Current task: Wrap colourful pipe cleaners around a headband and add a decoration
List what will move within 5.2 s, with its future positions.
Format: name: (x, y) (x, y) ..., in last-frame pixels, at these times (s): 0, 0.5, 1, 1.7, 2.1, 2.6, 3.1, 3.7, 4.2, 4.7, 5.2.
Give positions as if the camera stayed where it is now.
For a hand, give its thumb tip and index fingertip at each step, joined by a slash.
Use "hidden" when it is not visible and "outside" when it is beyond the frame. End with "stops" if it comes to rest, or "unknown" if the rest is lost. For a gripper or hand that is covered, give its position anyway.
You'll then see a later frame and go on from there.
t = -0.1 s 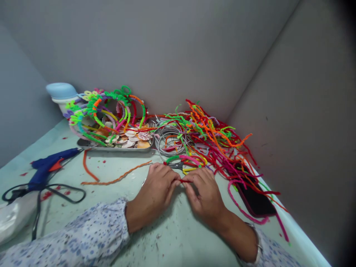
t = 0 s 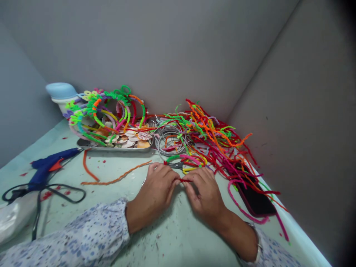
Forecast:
metal headband partly wrapped in green and pink: (185, 156) (185, 158) (185, 158) (187, 156) (190, 154) (192, 154) (192, 157) (188, 158) stops
red pipe cleaner: (181, 180) (181, 182) (180, 183) (179, 181) (185, 175) (182, 181) (180, 182) (175, 192) (175, 196) (175, 193) (176, 172)
left hand: (178, 180)/(180, 184) (178, 182)/(180, 188) (178, 181)/(179, 189) (174, 177)/(177, 169) (179, 185)/(182, 174) (168, 174)/(176, 173) (175, 182)/(181, 181) (176, 181)/(180, 178) (177, 182)/(181, 178) (177, 185)/(184, 178) (178, 183)/(180, 183)
right hand: (187, 183)/(184, 182) (187, 184)/(182, 183) (187, 184)/(182, 183) (190, 180)/(188, 178) (198, 176)/(195, 173) (197, 176)/(194, 173) (200, 177)/(197, 174) (190, 183)/(188, 182) (189, 183)/(187, 183) stops

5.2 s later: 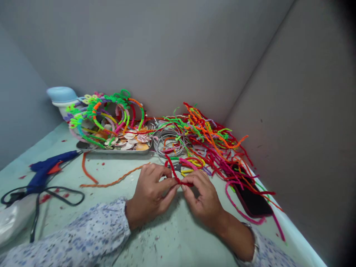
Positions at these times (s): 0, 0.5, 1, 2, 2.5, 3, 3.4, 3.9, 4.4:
metal headband partly wrapped in green and pink: (185, 161) (185, 162) (185, 160) (184, 160) (184, 159) (185, 162) (185, 159) (186, 156) (188, 152)
red pipe cleaner: (174, 174) (177, 171) (177, 173) (177, 175) (180, 171) (180, 171) (179, 175) (180, 179) (180, 184)
left hand: (176, 184)/(177, 184) (176, 184)/(178, 184) (175, 183)/(175, 188) (175, 182)/(175, 187) (177, 183)/(181, 184) (176, 182)/(184, 181) (177, 181)/(181, 181) stops

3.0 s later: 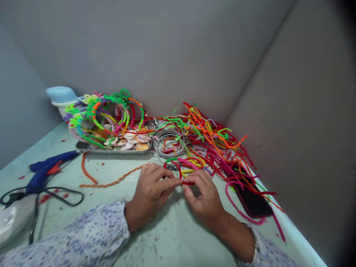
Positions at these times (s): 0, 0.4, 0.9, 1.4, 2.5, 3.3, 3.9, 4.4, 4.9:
metal headband partly wrapped in green and pink: (185, 162) (185, 159) (186, 156) (188, 152) (186, 159) stops
red pipe cleaner: (180, 171) (179, 176) (180, 179) (180, 184) (175, 192) (172, 199) (174, 199) (177, 197) (173, 177)
left hand: (176, 182)/(184, 182) (177, 181)/(181, 181) (177, 182)/(181, 181) (175, 181)/(179, 182) (175, 182)/(178, 186) (174, 183)/(178, 188) (176, 183)/(180, 184) (178, 184)/(180, 183) (175, 184)/(177, 187)

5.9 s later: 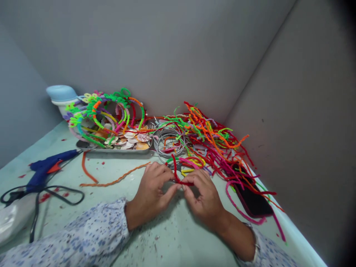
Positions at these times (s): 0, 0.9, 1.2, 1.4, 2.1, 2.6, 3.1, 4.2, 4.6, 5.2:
metal headband partly wrapped in green and pink: (185, 160) (185, 161) (185, 160) (185, 160) (185, 161) (186, 160) (186, 160) (187, 158) (188, 156) (190, 153)
red pipe cleaner: (175, 171) (177, 172) (176, 171) (176, 172) (177, 173) (180, 172) (180, 172) (180, 174) (180, 179) (182, 185)
left hand: (179, 183)/(177, 184) (178, 182)/(175, 189) (178, 181)/(177, 187) (177, 181)/(176, 188) (175, 182)/(173, 191) (175, 181)/(178, 179) (177, 183)/(182, 184) stops

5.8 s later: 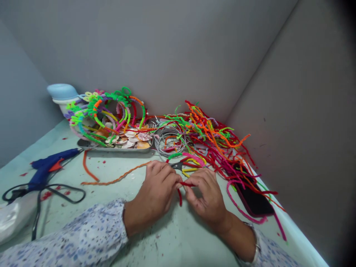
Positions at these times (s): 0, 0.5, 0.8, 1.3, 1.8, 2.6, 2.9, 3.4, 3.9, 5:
red pipe cleaner: (180, 193) (177, 191) (176, 191) (174, 190) (178, 191) (180, 197) (183, 197) (185, 189) (186, 185) (183, 179)

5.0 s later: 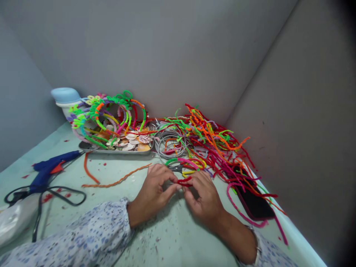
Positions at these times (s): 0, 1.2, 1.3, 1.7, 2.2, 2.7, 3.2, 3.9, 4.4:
metal headband partly wrapped in green and pink: (185, 161) (184, 161) (184, 161) (185, 163) (185, 161) (185, 162) (186, 163) (188, 159) (189, 155)

